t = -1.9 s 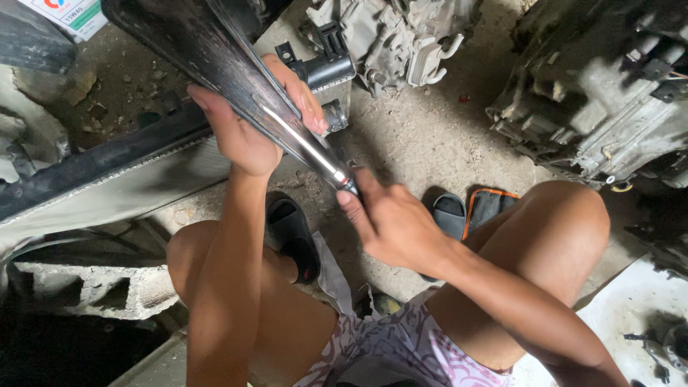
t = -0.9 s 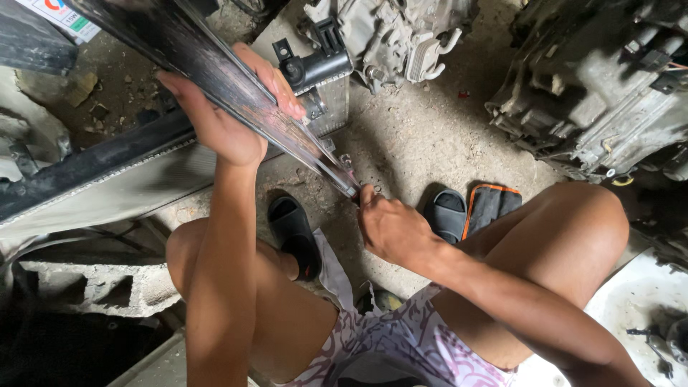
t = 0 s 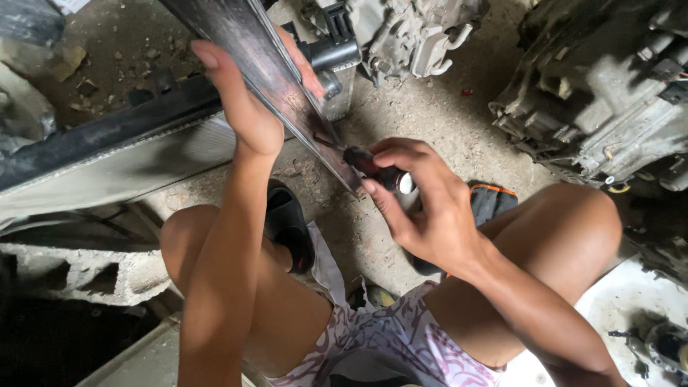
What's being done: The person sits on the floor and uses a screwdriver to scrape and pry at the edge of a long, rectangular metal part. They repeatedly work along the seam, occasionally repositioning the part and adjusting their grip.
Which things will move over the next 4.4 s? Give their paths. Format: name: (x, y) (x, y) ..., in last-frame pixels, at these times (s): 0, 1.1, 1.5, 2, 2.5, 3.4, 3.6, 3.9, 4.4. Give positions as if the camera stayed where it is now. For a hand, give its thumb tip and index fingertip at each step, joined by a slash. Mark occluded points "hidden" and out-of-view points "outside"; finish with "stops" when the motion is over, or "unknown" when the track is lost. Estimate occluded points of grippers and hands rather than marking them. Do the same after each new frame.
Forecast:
long black radiator tank: (274, 86) (293, 88) (299, 92) (281, 93) (262, 97) (237, 109) stops
screwdriver with red and black handle: (357, 159) (354, 171) (361, 170) (363, 165) (371, 188) (370, 202) stops
left hand: (191, 64)/(292, 68) (226, 55)/(299, 54) (236, 56)/(306, 62) (217, 71)/(290, 64) (181, 78)/(263, 68) (141, 112)/(248, 88) (140, 119)/(245, 86) (149, 119)/(240, 79) (151, 99)/(249, 82)
right hand: (370, 189)/(383, 163) (355, 185)/(368, 161) (359, 181)/(372, 159) (363, 178)/(373, 157) (393, 214)/(382, 183) (376, 219)/(374, 208) (383, 225)/(377, 198) (378, 229)/(380, 213) (372, 208)/(368, 208)

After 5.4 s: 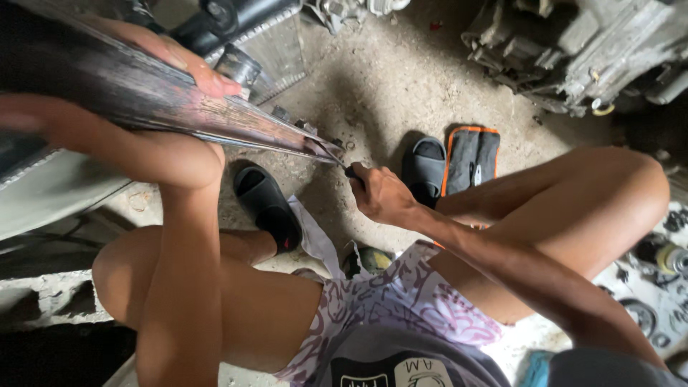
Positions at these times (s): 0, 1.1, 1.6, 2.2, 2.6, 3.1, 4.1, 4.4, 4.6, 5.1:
long black radiator tank: (172, 99) (166, 98) (173, 103) (177, 100) (181, 109) (197, 113) (193, 117) (184, 116) (180, 108) (165, 96)
left hand: (54, 137)/(169, 70) (29, 117)/(153, 51) (57, 131)/(168, 50) (51, 138)/(174, 59) (46, 143)/(194, 73) (56, 173)/(217, 87) (65, 177)/(235, 92) (98, 116)/(219, 64) (104, 122)/(203, 81) (77, 109)/(146, 59)
right hand: (352, 181)/(355, 175) (365, 197)/(351, 161) (371, 193)/(357, 163) (375, 189)/(358, 158) (375, 195)/(356, 167) (371, 177)/(365, 166) (354, 180)/(358, 177) (354, 179)/(356, 175) (355, 182)/(356, 166) (343, 177)/(347, 173)

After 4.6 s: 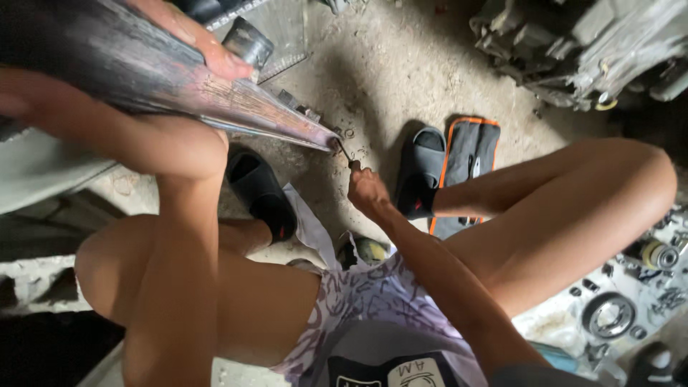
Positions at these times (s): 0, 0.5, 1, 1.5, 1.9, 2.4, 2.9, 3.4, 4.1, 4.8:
long black radiator tank: (177, 84) (159, 70) (159, 69) (176, 56) (189, 53) (201, 48) (232, 47) (261, 10) (315, 23) (321, 22)
screwdriver with red and black handle: (353, 164) (343, 166) (337, 167) (341, 165) (339, 163) (344, 164) (341, 159) (413, 153) (441, 118) (417, 121)
left hand: (92, 95)/(202, 55) (59, 79)/(137, 28) (46, 61)/(136, 27) (88, 81)/(204, 35) (109, 79)/(221, 33) (123, 71)/(243, 40) (160, 67)/(268, 44) (224, 13)/(296, 5) (283, 52)/(340, 45) (281, 36)/(344, 49)
right hand: (352, 172)/(354, 155) (339, 167)/(344, 163) (334, 171)/(339, 174) (329, 171)/(338, 171) (332, 166)/(339, 168) (333, 171)/(340, 172) (338, 162)/(343, 158) (431, 184)/(426, 148) (447, 172)/(481, 135) (430, 176)/(473, 123)

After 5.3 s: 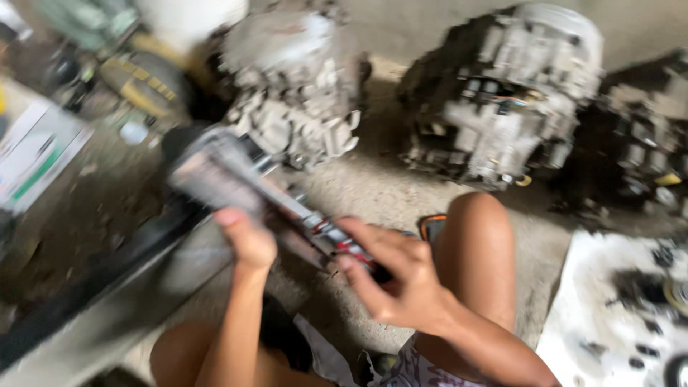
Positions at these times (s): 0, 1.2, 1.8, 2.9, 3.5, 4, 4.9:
long black radiator tank: (253, 199) (247, 192) (253, 187) (219, 193) (226, 186) (220, 186) (220, 189)
screwdriver with red and black handle: (320, 228) (321, 230) (324, 245) (320, 269) (321, 265) (318, 260) (316, 253)
left hand: (218, 221)/(265, 187) (213, 211)/(273, 186) (212, 200)/(276, 184) (164, 206)/(255, 194) (179, 196)/(257, 180) (163, 201)/(243, 185) (154, 198)/(238, 177)
right hand: (346, 258)/(344, 217) (348, 259)/(340, 220) (337, 262)/(327, 240) (325, 282)/(323, 274) (326, 274)/(327, 276) (328, 274)/(329, 269) (323, 260)/(322, 253)

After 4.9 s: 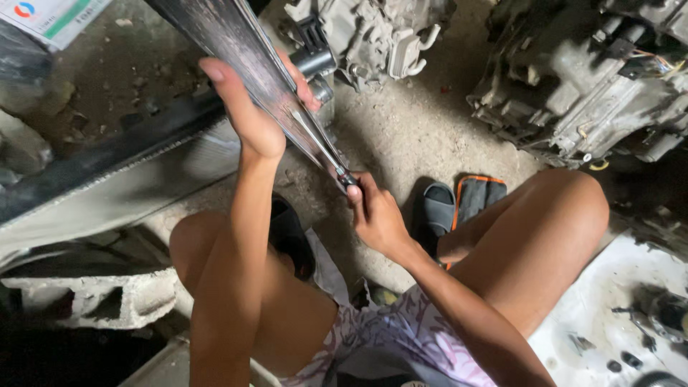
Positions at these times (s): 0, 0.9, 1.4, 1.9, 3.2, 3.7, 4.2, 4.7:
long black radiator tank: (263, 81) (233, 79) (214, 98) (197, 107) (271, 163) (201, 160) (212, 173) (200, 178)
screwdriver with red and black handle: (344, 178) (332, 181) (333, 210) (360, 220) (326, 247) (324, 260) (330, 269) (333, 270)
left hand: (190, 70)/(285, 72) (157, 73)/(267, 82) (106, 92)/(240, 97) (58, 103)/(220, 115) (119, 265)/(134, 236) (131, 180)/(179, 164) (166, 200)/(165, 157) (91, 208)/(117, 192)
right hand: (350, 188)/(351, 180) (336, 191)/(336, 176) (335, 238)/(348, 205) (367, 242)/(373, 242) (339, 266)/(341, 269) (342, 279)/(345, 282) (348, 286)/(353, 291) (350, 289)/(354, 293)

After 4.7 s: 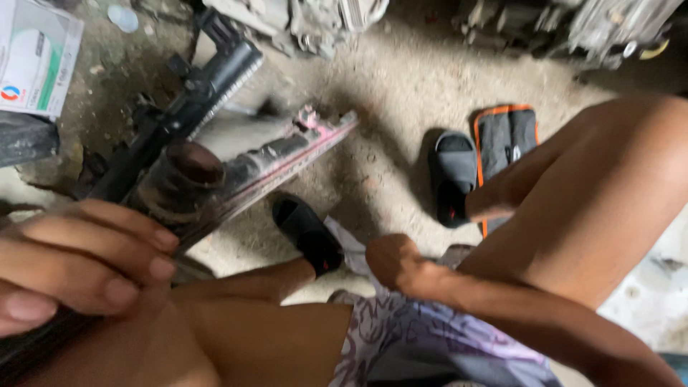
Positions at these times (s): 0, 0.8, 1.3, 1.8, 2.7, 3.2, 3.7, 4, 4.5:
long black radiator tank: (145, 242) (139, 127) (199, 78) (208, 87) (197, 100) (206, 97) (179, 105) (177, 93) (177, 99)
screwdriver with red and black handle: (363, 252) (350, 210) (412, 174) (426, 172) (309, 178) (301, 179) (273, 200) (272, 186) (272, 193)
left hand: (33, 317)/(50, 294) (62, 180)/(201, 110) (135, 92)/(232, 58) (133, 97)/(237, 63) (132, 102)/(205, 67) (163, 102)/(204, 62) (119, 126)/(177, 72) (135, 132)/(183, 77) (144, 136)/(198, 80)
right hand: (385, 266)/(391, 269) (375, 233)/(376, 210) (453, 207)/(480, 180) (453, 207)/(550, 203) (323, 223)/(318, 215) (311, 223)/(307, 208) (289, 241)/(281, 227) (284, 249)/(270, 224) (291, 259)/(272, 230)

